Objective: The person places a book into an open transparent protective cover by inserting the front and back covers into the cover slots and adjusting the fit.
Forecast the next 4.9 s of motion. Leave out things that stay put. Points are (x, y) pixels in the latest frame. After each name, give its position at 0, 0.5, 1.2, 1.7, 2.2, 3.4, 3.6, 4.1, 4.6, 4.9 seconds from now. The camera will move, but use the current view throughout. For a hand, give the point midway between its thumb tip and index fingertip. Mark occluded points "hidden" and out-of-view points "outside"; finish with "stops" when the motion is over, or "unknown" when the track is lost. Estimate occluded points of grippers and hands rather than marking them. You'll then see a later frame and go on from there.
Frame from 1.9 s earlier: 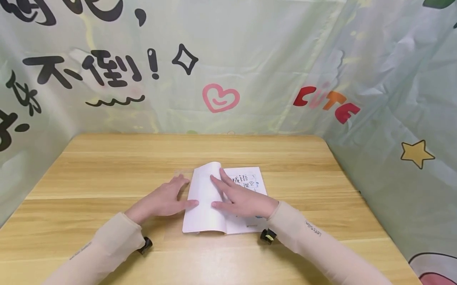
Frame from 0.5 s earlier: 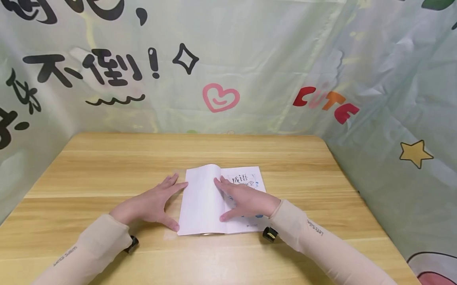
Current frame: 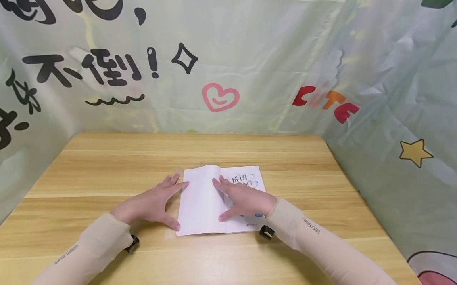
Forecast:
yellow-covered book: (218, 200) (216, 200) (212, 199) (214, 199) (215, 200) (218, 198) (223, 196) (230, 194) stops
transparent plastic book cover: hidden (169, 226) (165, 227) hidden hidden (172, 228) (252, 226) (257, 222) (256, 219) (255, 218)

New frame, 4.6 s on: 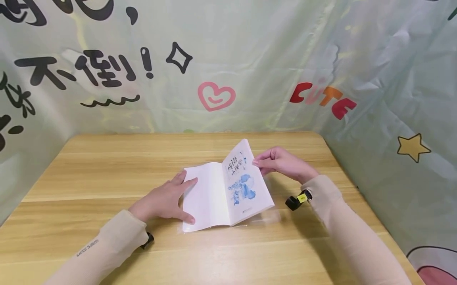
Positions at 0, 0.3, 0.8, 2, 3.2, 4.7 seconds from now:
yellow-covered book: (227, 192) (226, 192) (223, 191) (206, 200) (208, 202) (210, 195)
transparent plastic book cover: (253, 218) (252, 217) (250, 212) (235, 219) stops
left hand: (199, 200) (199, 206) (198, 208) (198, 186) (197, 192) (178, 198)
right hand: (255, 167) (249, 165) (240, 163) (210, 173) (200, 180) (234, 169)

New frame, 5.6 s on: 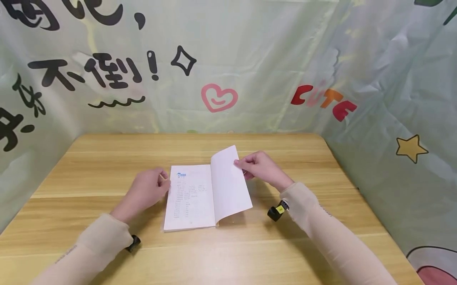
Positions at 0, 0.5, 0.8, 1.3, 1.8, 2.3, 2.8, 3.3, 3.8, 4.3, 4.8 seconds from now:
yellow-covered book: (211, 193) (205, 194) (203, 195) (202, 196) (201, 196) (202, 196) (203, 196) (203, 196) (205, 195) stops
transparent plastic book cover: (236, 217) (236, 217) (236, 217) (236, 217) (238, 196) (238, 197) (239, 197) (241, 197) (244, 200) (245, 202) (246, 203)
left hand: (173, 184) (208, 175) (217, 175) (221, 181) (222, 185) (224, 188) (225, 187) (227, 187) (229, 187) (231, 187) (233, 186)
right hand: (242, 170) (230, 171) (223, 174) (231, 182) (243, 187) stops

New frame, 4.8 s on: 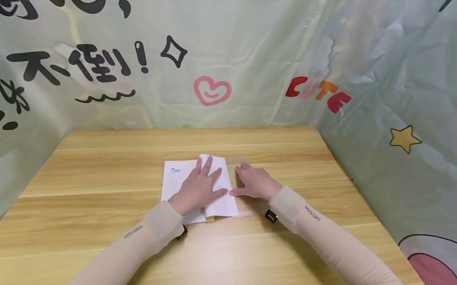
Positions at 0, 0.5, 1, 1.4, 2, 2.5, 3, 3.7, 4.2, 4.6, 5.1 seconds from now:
left hand: (227, 180) (218, 185) (213, 190) (213, 190) (218, 190) (221, 188) (214, 189) (213, 188) (214, 188) (217, 188) (218, 189)

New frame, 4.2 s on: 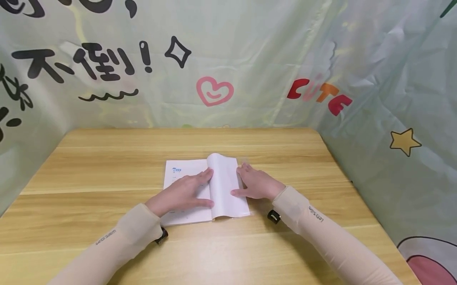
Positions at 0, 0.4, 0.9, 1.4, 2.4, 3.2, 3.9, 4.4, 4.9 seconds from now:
transparent plastic book cover: (245, 199) (245, 199) (245, 199) (244, 198) (245, 197) (245, 194) (246, 190) stops

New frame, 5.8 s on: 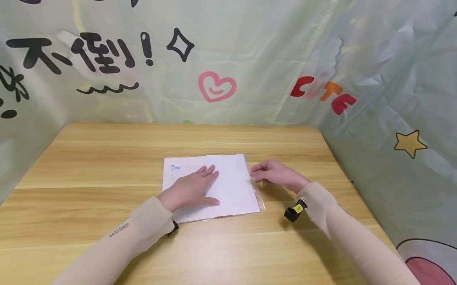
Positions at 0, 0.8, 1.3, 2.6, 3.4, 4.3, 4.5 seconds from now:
yellow-covered book: (211, 187) (211, 186) (210, 186) (235, 183) (231, 182) (223, 185) (221, 185)
transparent plastic book cover: (247, 185) (243, 183) (241, 181) (261, 173) (253, 174) (241, 178) (238, 179)
right hand: (254, 175) (255, 180) (252, 179) (269, 170) (255, 168) (243, 170) (239, 171)

